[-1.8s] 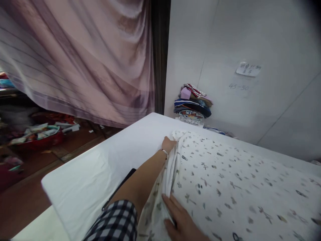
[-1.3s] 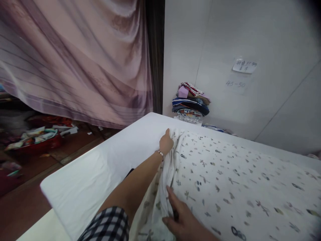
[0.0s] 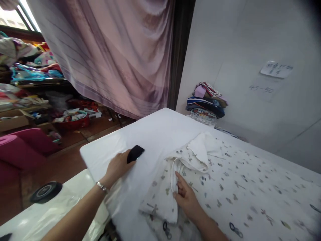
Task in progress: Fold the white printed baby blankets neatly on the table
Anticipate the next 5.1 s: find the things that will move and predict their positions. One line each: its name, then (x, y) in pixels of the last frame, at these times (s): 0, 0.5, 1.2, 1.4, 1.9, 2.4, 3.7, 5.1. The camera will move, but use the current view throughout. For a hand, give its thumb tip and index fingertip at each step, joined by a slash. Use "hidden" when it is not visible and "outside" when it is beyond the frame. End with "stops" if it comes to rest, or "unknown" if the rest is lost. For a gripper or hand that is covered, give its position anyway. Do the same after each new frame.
white printed baby blanket: (231, 187) (232, 190) (226, 199) (222, 197) (215, 193) (197, 178) (199, 175) (187, 158)
black smartphone: (132, 155) (123, 148) stops
left hand: (134, 160)/(132, 151) (150, 151)/(148, 147) (151, 186)/(154, 172) (136, 162)/(137, 161) (133, 169)/(137, 159) (134, 164)/(135, 166) (134, 163)/(134, 166) (136, 167)/(135, 170)
right hand: (173, 193)/(174, 172) (173, 195)/(174, 171) (154, 173)/(162, 154) (147, 170)/(149, 155) (185, 146)/(189, 146) unknown

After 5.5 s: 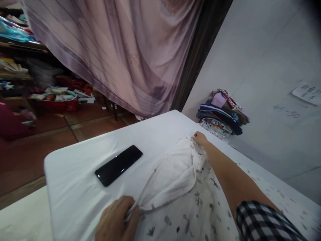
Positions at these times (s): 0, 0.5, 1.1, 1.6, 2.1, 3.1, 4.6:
white printed baby blanket: (213, 194) (215, 198) (242, 228) (214, 209) (194, 196) (205, 207) outside
left hand: (139, 208)/(136, 211) (136, 201)/(137, 197) (136, 228)/(142, 218) (122, 199)/(115, 212) (119, 207)/(114, 216) (117, 205)/(116, 205) (114, 207)/(115, 206)
right hand: (195, 139)/(194, 136) (215, 123)/(213, 122) (237, 115)/(235, 113) (218, 110)/(217, 112) (200, 119)/(199, 120) (180, 147)/(178, 146) (157, 168)/(155, 169)

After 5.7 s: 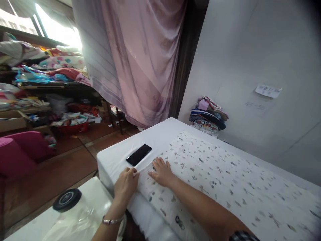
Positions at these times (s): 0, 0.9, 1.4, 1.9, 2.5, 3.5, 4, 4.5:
white printed baby blanket: (221, 179) (205, 169) (199, 162) (197, 161) (198, 164) (221, 176) (225, 187) (230, 198)
left hand: (138, 171)/(138, 172) (165, 159)/(166, 157) (160, 159)/(162, 155) (159, 159)/(161, 156) (160, 159)/(161, 156) (161, 158)/(160, 155) stops
right hand: (148, 175)/(152, 163) (188, 133)/(189, 134) (186, 133)/(187, 134) (184, 130)/(186, 128) (178, 134)/(182, 131) (178, 143)/(181, 139) (190, 149)/(193, 146) (185, 185)/(190, 172)

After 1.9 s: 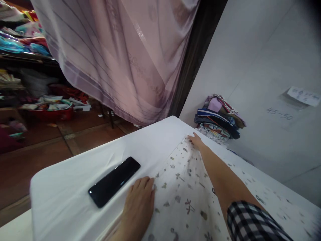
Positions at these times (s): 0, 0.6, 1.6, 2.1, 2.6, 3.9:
white printed baby blanket: (211, 194) (211, 198) (257, 239) outside outside outside
right hand: (189, 136)/(191, 134) (182, 141)/(186, 137) (182, 159)/(186, 150) (201, 173)/(203, 164) outside/(202, 222) outside/(191, 230)

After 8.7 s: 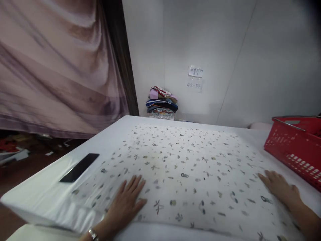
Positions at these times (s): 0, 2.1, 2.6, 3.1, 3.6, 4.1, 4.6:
white printed baby blanket: (183, 167) (178, 170) (178, 170) (180, 172) (181, 170) (177, 170) (177, 166)
left hand: (143, 201)/(146, 182) (79, 190)/(76, 192) (79, 188)/(77, 185) (80, 186)/(77, 182) (95, 174)/(91, 167) (85, 185)/(85, 179) (106, 183)/(104, 174)

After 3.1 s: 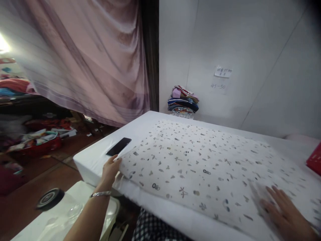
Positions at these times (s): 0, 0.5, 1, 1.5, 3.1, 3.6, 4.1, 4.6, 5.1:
left hand: (121, 159)/(118, 156) (133, 152)/(129, 146) (126, 159)/(125, 154) (139, 161)/(136, 154) unknown
right hand: (259, 204)/(259, 185) (210, 188)/(204, 180) (176, 175)/(173, 167) (175, 189)/(172, 175) (254, 206)/(252, 189) outside (236, 189)/(234, 175) (161, 169)/(159, 160) (139, 158)/(141, 146)

